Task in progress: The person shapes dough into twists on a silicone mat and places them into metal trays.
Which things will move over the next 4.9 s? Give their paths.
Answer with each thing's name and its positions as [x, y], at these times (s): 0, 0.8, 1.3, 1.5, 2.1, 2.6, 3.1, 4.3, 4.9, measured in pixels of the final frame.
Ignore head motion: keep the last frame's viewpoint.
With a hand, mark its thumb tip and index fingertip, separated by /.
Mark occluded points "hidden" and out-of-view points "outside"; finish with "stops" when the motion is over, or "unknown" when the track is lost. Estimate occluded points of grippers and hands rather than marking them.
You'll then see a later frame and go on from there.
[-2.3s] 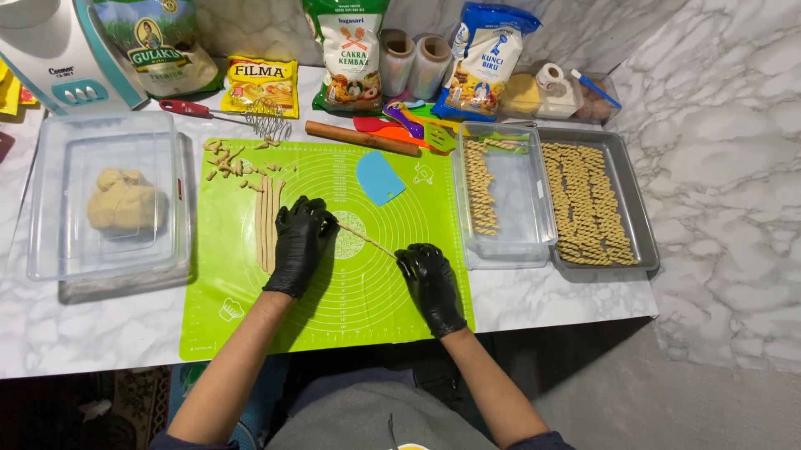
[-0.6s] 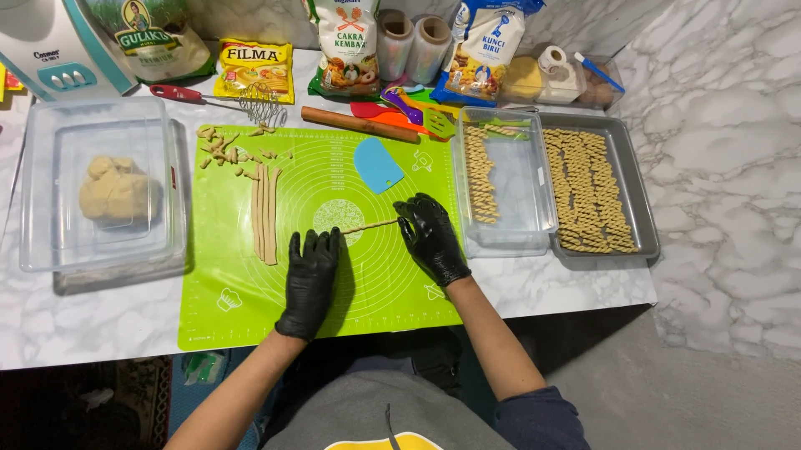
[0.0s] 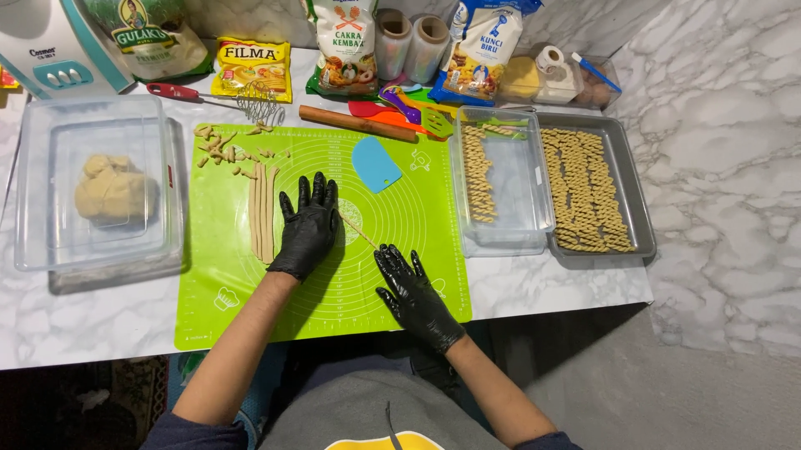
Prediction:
thin dough strip: [360, 234] [370, 229] [355, 235] [360, 231] [384, 218] [386, 222] [379, 221] [383, 238] [381, 229]
left hand: [336, 214]/[336, 183] [320, 249]/[325, 234] [335, 237]/[331, 206] [331, 222]/[332, 192] [342, 214]/[343, 209] [390, 223]/[393, 196] [381, 213]/[383, 208] [364, 254]/[363, 245] [361, 236]/[365, 222]
right hand: [378, 290]/[372, 257] [409, 225]/[414, 218] [367, 282]/[376, 243] [388, 270]/[384, 239] [425, 215]/[423, 207] [392, 218]/[383, 203] [382, 227]/[389, 200] [407, 227]/[406, 221] [405, 226]/[402, 218]

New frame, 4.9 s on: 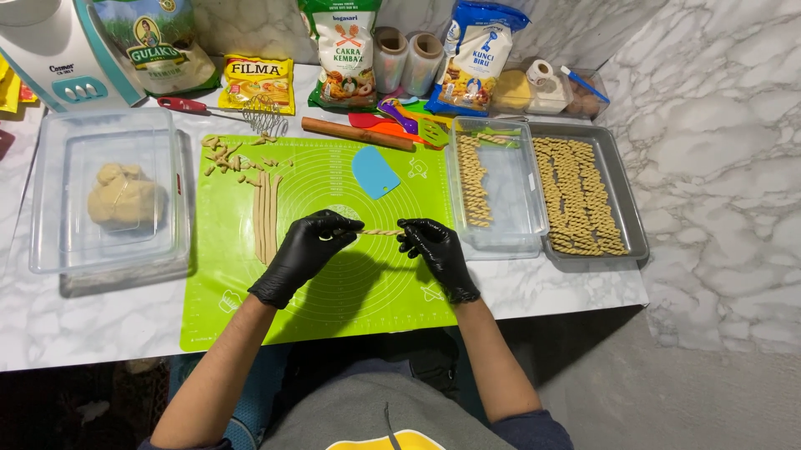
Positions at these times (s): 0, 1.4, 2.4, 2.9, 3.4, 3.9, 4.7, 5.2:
blue plastic dough scraper: [374, 172] [401, 287] [370, 307] [359, 218] [353, 178] [385, 172] stops
thin dough strip: [380, 231] [368, 231] [363, 234] [363, 234] [363, 234] [367, 229] [444, 223] [493, 133]
left hand: [361, 238]/[365, 224] [345, 240]/[342, 234] [366, 288]/[359, 282] [349, 238]/[344, 234] [332, 234]/[328, 231] [340, 227]/[341, 217] [396, 262]/[401, 253] unknown
right hand: [404, 228]/[401, 220] [386, 305]/[387, 263] [409, 303]/[389, 287] [357, 218]/[367, 195] [351, 175]/[369, 159] [381, 233]/[378, 214] [448, 219]/[448, 205] [501, 135]/[502, 127]

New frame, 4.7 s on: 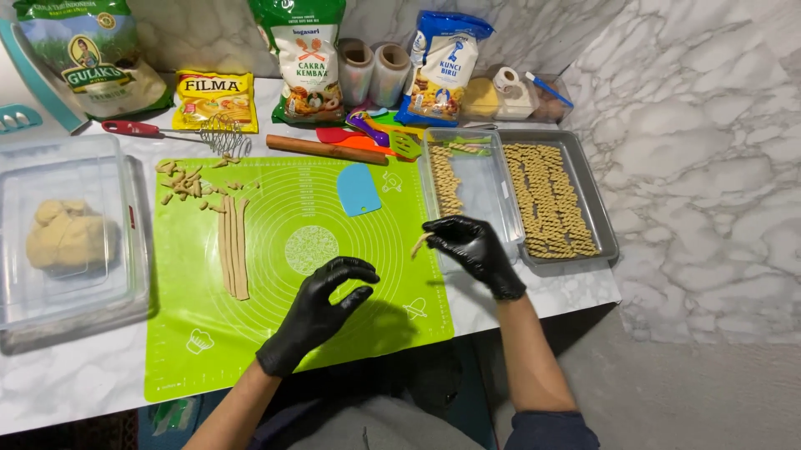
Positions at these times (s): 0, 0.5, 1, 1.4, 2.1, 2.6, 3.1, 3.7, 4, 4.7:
thin dough strip: [421, 244] [463, 144] [461, 146] [461, 148] stops
thin dough strip: [242, 249] [242, 249] [242, 249] [243, 252] [321, 277] [340, 249] [342, 253] [339, 254] [339, 244] [337, 241]
right hand: [424, 239]/[423, 225] [470, 145]/[471, 137] [472, 150]/[474, 145] [439, 157]/[437, 158] [309, 293]/[309, 247] [373, 250]/[362, 237] [345, 268]/[339, 235] [344, 275]/[342, 240] [338, 272]/[337, 239] [361, 246]/[371, 212]

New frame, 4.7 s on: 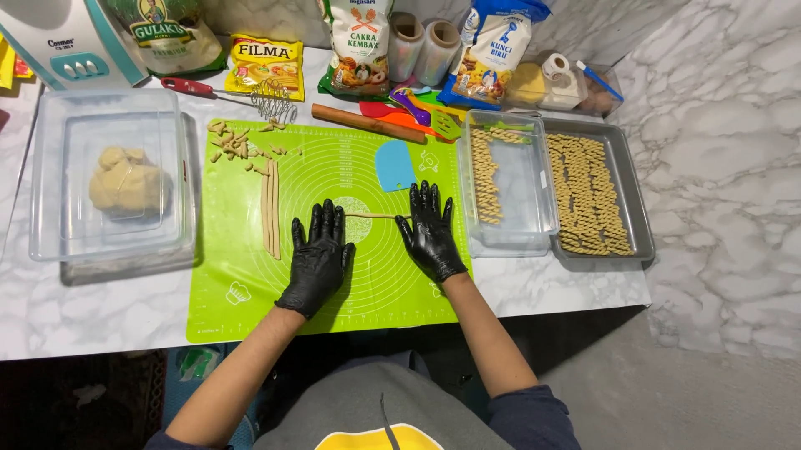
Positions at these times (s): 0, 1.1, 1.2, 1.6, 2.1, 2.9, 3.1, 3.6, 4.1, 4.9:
thin dough strip: [370, 216] [378, 225] [374, 224] [366, 230] [377, 218] [369, 229] [374, 227] [371, 221] [369, 223] [390, 221]
left hand: [352, 243]/[344, 207] [329, 245]/[331, 231] [345, 255]/[337, 226] [351, 227]/[361, 196] [325, 224]/[334, 222] [340, 216]/[344, 187] [336, 213]/[334, 208] [353, 253]/[340, 220] [333, 214]/[332, 182] [363, 211]/[364, 199]
right hand: [396, 222]/[409, 190] [418, 226]/[421, 214] [402, 225]/[404, 202] [368, 280]/[373, 241] [411, 225]/[412, 220] [396, 273]/[399, 243] [410, 245]/[410, 237] [397, 217]/[402, 190] [402, 266]/[401, 241] [423, 210]/[426, 201]

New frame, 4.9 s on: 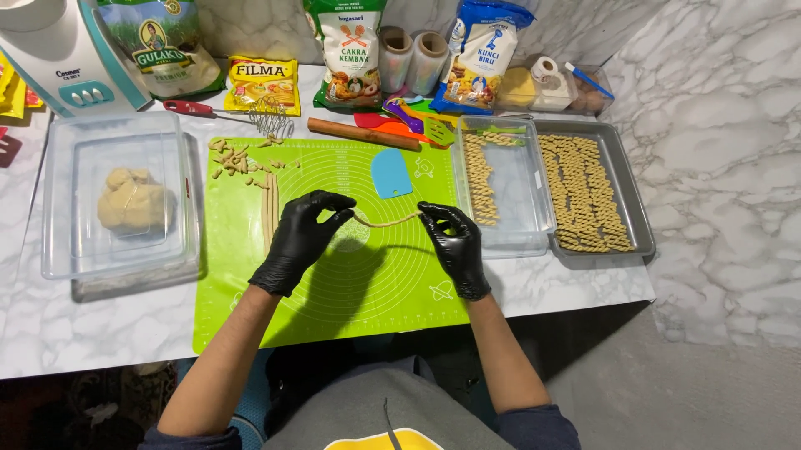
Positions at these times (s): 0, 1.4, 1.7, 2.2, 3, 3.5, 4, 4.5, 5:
blue plastic dough scraper: [390, 174] [390, 174] [390, 174] [390, 174] [387, 172] [405, 196] [378, 318] [363, 229] [367, 175]
thin dough strip: [382, 224] [381, 237] [378, 235] [377, 230] [371, 226] [370, 227] [371, 234] [359, 232] [347, 229]
left hand: [357, 215]/[357, 203] [364, 245]/[369, 231] [364, 248]/[366, 237] [356, 235]/[364, 221] [352, 234]/[350, 227] [350, 234]/[350, 226] [350, 234]/[348, 226] [355, 239]/[351, 233] [332, 217]/[327, 210]
right hand: [415, 212]/[417, 202] [404, 230]/[400, 221] [402, 234]/[399, 224] [397, 233]/[396, 220] [377, 186]/[399, 194] [400, 215]/[387, 189] [391, 327]/[366, 313] [366, 228]/[373, 212] [371, 171]/[382, 157]

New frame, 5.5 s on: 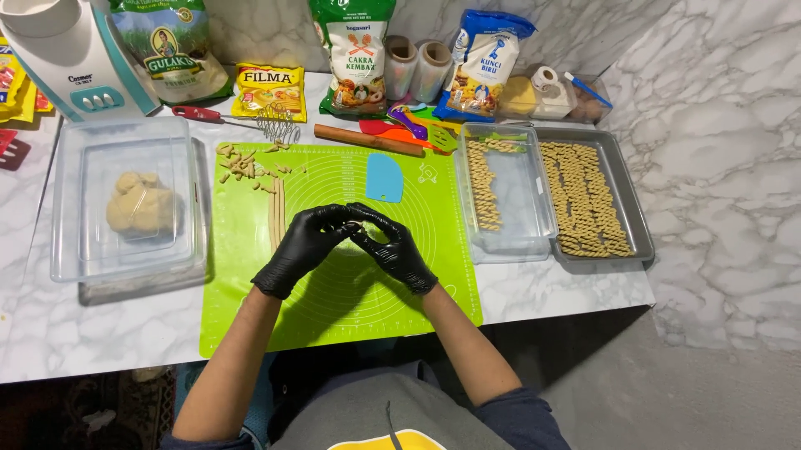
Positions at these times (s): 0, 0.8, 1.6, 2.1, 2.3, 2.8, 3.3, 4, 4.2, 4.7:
thin dough strip: [357, 229] [381, 253] [379, 236] [482, 203] [500, 145] stops
thin dough strip: [282, 217] [282, 217] [282, 217] [282, 217] [282, 217] [282, 217] [282, 217] [303, 215] [374, 244] [369, 230]
left hand: [361, 228]/[363, 214] [370, 239]/[377, 227] [372, 246]/[369, 227] [327, 224]/[326, 205] [287, 217]/[279, 201] [280, 224]/[269, 204] [281, 193]/[281, 180] [328, 201]/[329, 194] [375, 231]/[379, 210] [328, 240]/[326, 235]
right hand: [346, 236]/[349, 208] [389, 229]/[373, 227] [395, 238]/[391, 227] [465, 195]/[463, 181] [501, 150]/[501, 143] [519, 154]/[520, 147] [384, 259]/[376, 253] [379, 260]/[377, 237] [354, 276]/[362, 233] [399, 236]/[392, 225]

